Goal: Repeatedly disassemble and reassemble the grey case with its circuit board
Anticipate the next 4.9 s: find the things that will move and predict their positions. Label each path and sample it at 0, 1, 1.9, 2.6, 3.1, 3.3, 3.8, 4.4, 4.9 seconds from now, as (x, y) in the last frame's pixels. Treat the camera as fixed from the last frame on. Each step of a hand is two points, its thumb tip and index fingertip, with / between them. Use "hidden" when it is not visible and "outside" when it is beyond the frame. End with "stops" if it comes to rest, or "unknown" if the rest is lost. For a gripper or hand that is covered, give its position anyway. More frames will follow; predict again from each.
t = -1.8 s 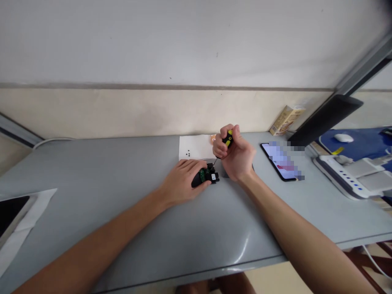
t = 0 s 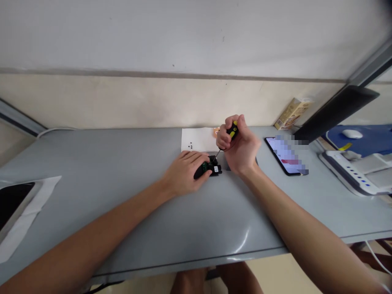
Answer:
black and yellow screwdriver: (227, 140) (228, 138) (229, 137) (240, 134) (241, 127) (220, 126) (208, 132) stops
left hand: (210, 171)/(211, 164) (207, 168)/(210, 164) (203, 167)/(205, 163) (207, 142)/(207, 143) (190, 150)/(194, 152) (187, 152)/(190, 158) (186, 155)/(190, 160) stops
right hand: (245, 108)/(233, 129) (251, 107)/(237, 127) (247, 109)/(237, 127) (261, 116)/(257, 122) (259, 106)/(251, 116) (237, 99)/(230, 114) (219, 111)/(213, 126) (223, 110)/(216, 125) (222, 109)/(215, 126)

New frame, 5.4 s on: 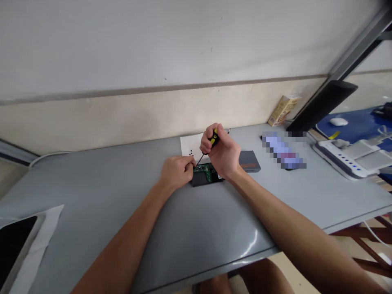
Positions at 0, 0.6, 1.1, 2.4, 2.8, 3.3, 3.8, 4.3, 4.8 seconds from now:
right hand: (220, 120)/(215, 138) (223, 119)/(216, 136) (224, 119)/(217, 136) (225, 119)/(218, 135) (224, 120)/(216, 137) (223, 121)/(216, 137) (222, 122)/(216, 137) (220, 122)/(214, 138) (214, 121)/(208, 134)

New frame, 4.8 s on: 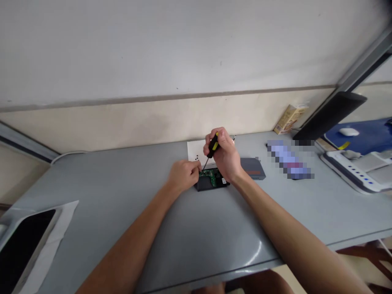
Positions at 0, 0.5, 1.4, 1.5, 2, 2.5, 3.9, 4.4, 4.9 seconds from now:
right hand: (222, 129)/(216, 140) (211, 128)/(209, 135) (220, 127)/(220, 139) (218, 127)/(217, 138) (226, 124)/(221, 139) (224, 127)/(215, 133) (228, 122)/(217, 135) (234, 121)/(221, 141) (229, 124)/(219, 143)

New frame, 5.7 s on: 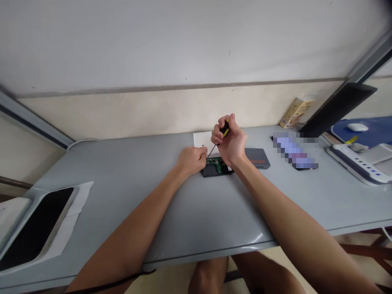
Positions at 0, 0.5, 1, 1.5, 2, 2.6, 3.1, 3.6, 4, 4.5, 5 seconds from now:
black and yellow screwdriver: (220, 137) (223, 137) (220, 137) (223, 137) (232, 132) (244, 129) (253, 126) (279, 116) (268, 154) (261, 155) (257, 158)
green circuit board: (221, 166) (221, 166) (221, 166) (221, 166) (221, 166) (221, 166) (221, 166) (221, 166) (222, 163) (234, 192) (232, 189)
left hand: (202, 155)/(205, 161) (202, 155)/(205, 161) (202, 155)/(205, 160) (201, 155)/(205, 160) (207, 154)/(209, 156) (206, 150)/(207, 151) (211, 148)/(210, 151) (225, 151)/(222, 142) (225, 170)/(225, 148) (239, 204)/(242, 180) (202, 159)/(205, 157)
right hand: (238, 108)/(227, 127) (238, 108)/(228, 128) (238, 107)/(227, 127) (241, 106)/(228, 127) (254, 105)/(242, 121) (262, 114)/(254, 122) (268, 113)/(261, 120) (303, 96)/(287, 108) (261, 148)/(257, 150) (257, 155)/(254, 152) (253, 157)/(248, 156)

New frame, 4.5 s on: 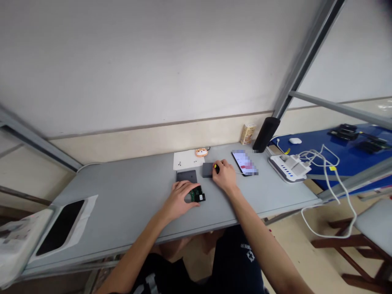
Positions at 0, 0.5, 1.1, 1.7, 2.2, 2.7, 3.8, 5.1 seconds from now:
left hand: (199, 204)/(200, 186) (176, 174)/(179, 172) (175, 174)/(177, 171) (175, 174)/(178, 170) (175, 174)/(177, 171) (175, 173)/(177, 171) (175, 173)/(177, 168) (176, 177)/(178, 169)
right hand: (215, 168)/(213, 166) (211, 170)/(209, 169) (209, 171)/(208, 170) (210, 170)/(209, 170) (210, 170)/(209, 170) (210, 170)/(209, 170) (211, 171)/(210, 171) (207, 171)/(208, 172)

